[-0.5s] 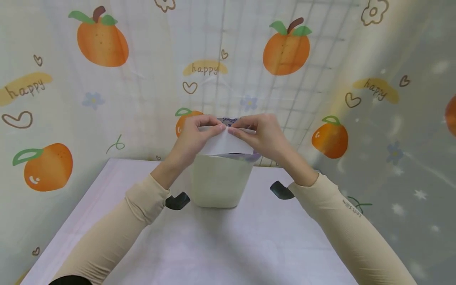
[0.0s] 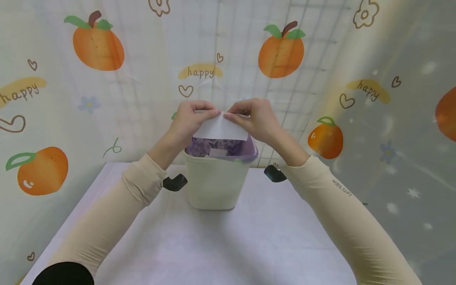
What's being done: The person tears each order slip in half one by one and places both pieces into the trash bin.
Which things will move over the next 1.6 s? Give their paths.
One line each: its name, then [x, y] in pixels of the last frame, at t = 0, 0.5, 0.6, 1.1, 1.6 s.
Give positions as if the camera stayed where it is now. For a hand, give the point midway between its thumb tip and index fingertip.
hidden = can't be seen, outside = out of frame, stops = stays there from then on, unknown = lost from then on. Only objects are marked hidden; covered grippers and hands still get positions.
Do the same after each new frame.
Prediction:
white paper order slip: [221, 128] [219, 117] [219, 113] [220, 106] [218, 113]
left hand: [235, 114] [234, 103] [234, 100] [236, 92] [236, 106]
right hand: [240, 118] [238, 106] [238, 103] [239, 95] [236, 81]

